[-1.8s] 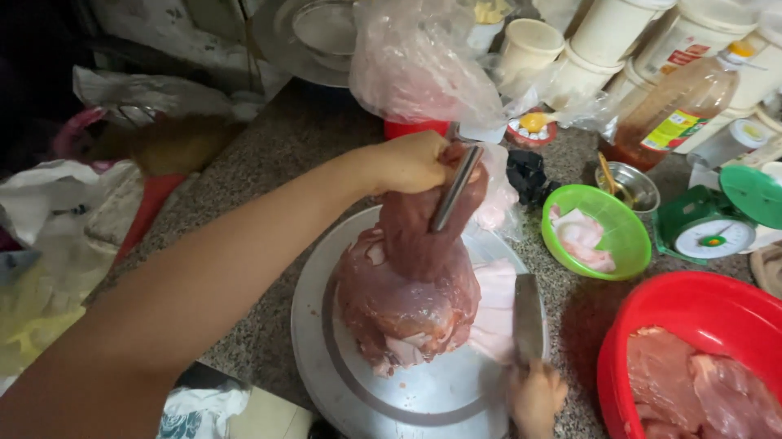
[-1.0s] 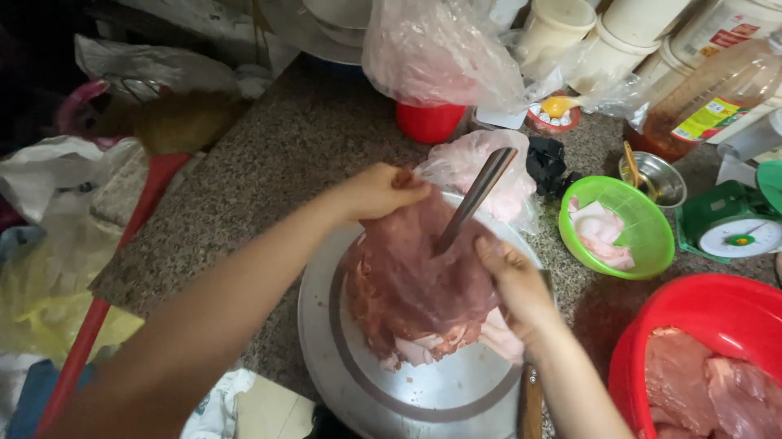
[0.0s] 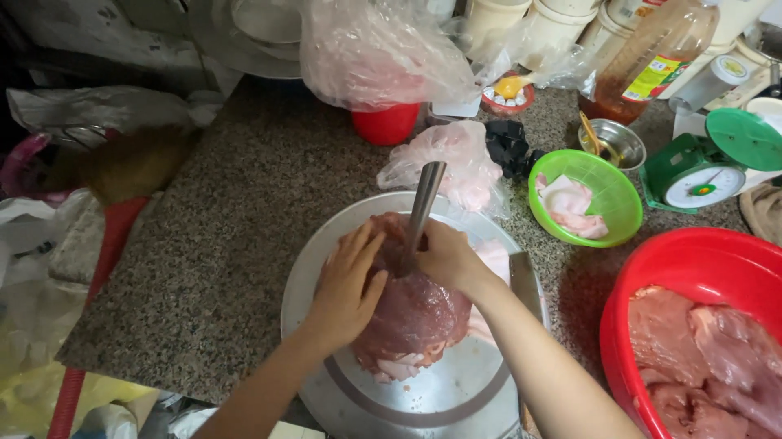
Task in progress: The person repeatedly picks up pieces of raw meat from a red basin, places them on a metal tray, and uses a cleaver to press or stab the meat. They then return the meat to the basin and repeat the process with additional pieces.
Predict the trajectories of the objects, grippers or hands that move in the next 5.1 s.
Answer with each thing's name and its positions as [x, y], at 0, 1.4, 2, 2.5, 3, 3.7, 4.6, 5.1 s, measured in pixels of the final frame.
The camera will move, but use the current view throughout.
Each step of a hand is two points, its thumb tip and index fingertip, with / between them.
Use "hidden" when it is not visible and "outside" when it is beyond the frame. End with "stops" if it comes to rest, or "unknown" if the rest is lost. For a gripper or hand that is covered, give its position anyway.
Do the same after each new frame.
broad pinkish-brown meat slice: [663, 332] [663, 332] [646, 322] [644, 327] [713, 339] outside [425, 194] [406, 210]
right hand: [397, 251]/[404, 242] [761, 438]/[760, 431] [659, 324]/[710, 339] [660, 316]/[698, 319] [726, 306]/[750, 330] outside [465, 122]/[448, 150] [505, 231]/[497, 236]

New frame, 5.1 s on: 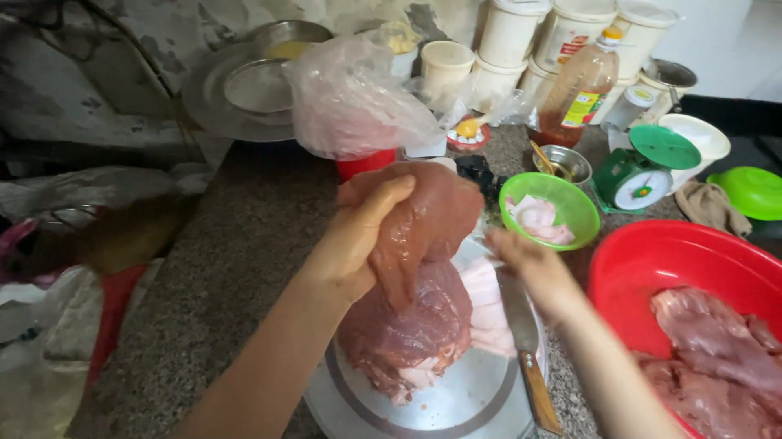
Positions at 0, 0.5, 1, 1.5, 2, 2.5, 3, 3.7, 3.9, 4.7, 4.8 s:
cleaver with wooden handle: [523, 341] [526, 336] [477, 273] [436, 211] [556, 311] [518, 332] [518, 340] stops
broad pinkish-brown meat slice: [418, 219] [416, 224] [398, 236] [387, 233] [403, 211] [401, 238] [397, 239] [426, 281] [418, 292] [409, 297] [412, 296]
left hand: [436, 169]/[411, 188] [404, 194]/[403, 185] [405, 203]/[408, 189] [405, 217]/[404, 213] [402, 160]/[412, 170] [419, 190]/[426, 200] [416, 172]/[406, 190] [477, 253]/[467, 242] [463, 218]/[467, 201] [386, 297]/[364, 290] [387, 295]/[358, 284]
right hand: [493, 235]/[486, 243] [538, 375]/[545, 355] [541, 339]/[526, 359] [488, 309]/[489, 255] [563, 359]/[566, 326] [513, 355]/[514, 343] [445, 254]/[438, 280] [465, 273]/[470, 262] [458, 251]/[456, 249] [458, 267]/[467, 269] [456, 264]/[462, 265]

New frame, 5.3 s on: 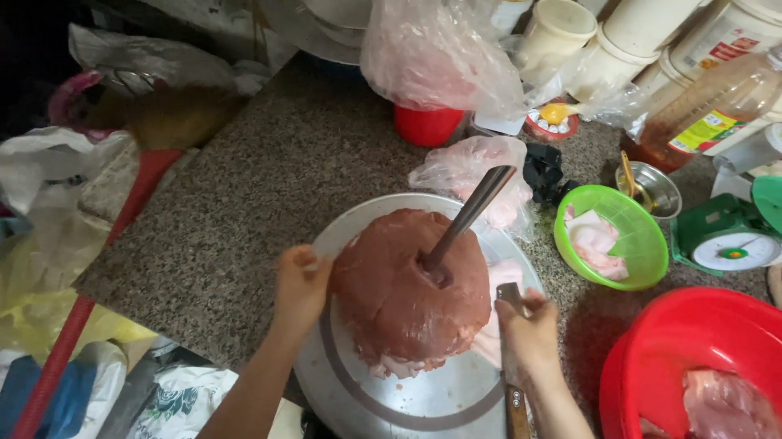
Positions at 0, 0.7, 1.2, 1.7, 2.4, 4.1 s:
left hand: [331, 256]/[323, 247] [416, 219]/[413, 201] [388, 337]/[416, 316] [374, 372]/[391, 351] [375, 279]/[356, 271] [426, 372]/[422, 264]
right hand: [502, 300]/[523, 292] [462, 225]/[475, 231] [441, 356]/[440, 308] [413, 395]/[424, 375] [466, 260]/[475, 281] [403, 348]/[445, 275]

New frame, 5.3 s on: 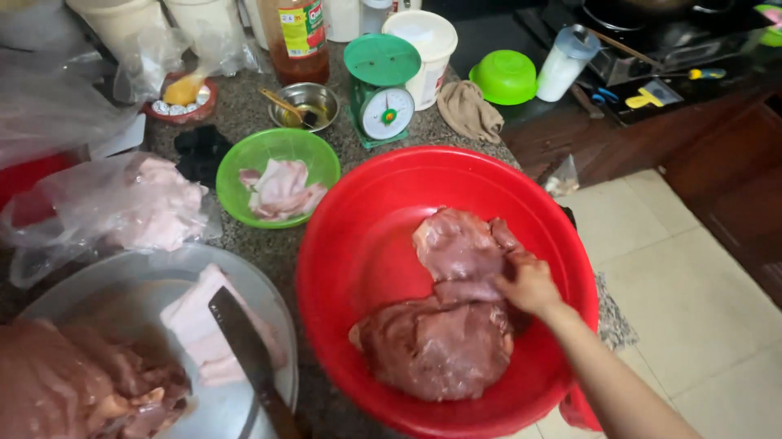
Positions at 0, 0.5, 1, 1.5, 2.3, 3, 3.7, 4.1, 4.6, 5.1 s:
pale pink meat slice: [462, 254] [429, 259] [390, 278] [399, 262] [390, 235] [346, 272] [360, 271] stops
reddish-brown meat slice: hidden hidden hidden hidden [462, 261] [419, 256] [439, 211] [283, 286] outside outside
right hand: [489, 276]/[507, 257] [410, 274]/[412, 260] [381, 271]/[386, 251] [410, 270]/[414, 238] [420, 226]/[413, 177] [425, 265]/[434, 243] [423, 179]/[410, 180] [314, 235]/[279, 263] outside outside

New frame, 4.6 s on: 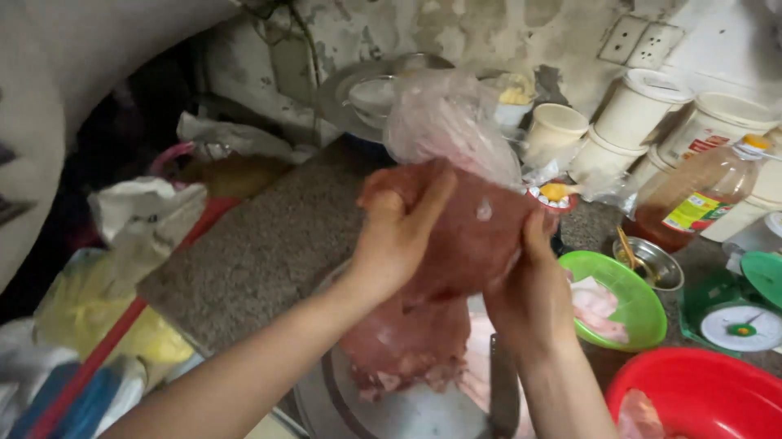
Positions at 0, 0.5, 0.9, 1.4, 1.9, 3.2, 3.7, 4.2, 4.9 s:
reddish-brown meat slice: [458, 232] [424, 239] [398, 292] [391, 295] stops
left hand: [463, 190]/[455, 216] [405, 158]/[393, 182] [408, 240]/[410, 237] [382, 248]/[390, 254] [360, 259]/[361, 270] unknown
right hand: [532, 197]/[513, 180] [476, 201]/[477, 196] [443, 271]/[451, 263] [390, 310]/[406, 302] [442, 285]/[448, 280] outside outside outside outside

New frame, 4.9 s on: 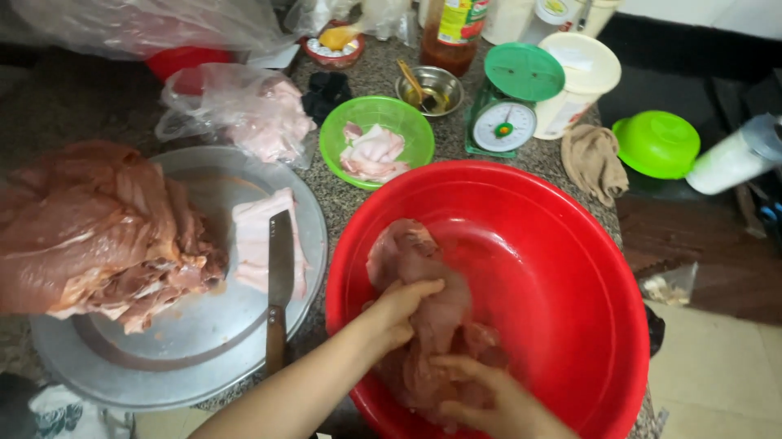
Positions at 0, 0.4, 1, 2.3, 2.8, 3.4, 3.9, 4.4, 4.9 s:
cleaver with wooden handle: [279, 293] [279, 293] [279, 293] [279, 293] [226, 263] [113, 200] outside [261, 178] [286, 277]
long pink-red meat slice: [442, 327] [456, 254] [159, 174] [18, 120] outside outside outside outside [13, 101]
left hand: [444, 281]/[433, 277] [445, 278]/[455, 221] outside outside outside outside outside outside outside
right hand: [443, 403]/[433, 364] [494, 259]/[472, 247] [68, 138]/[99, 100] outside unknown

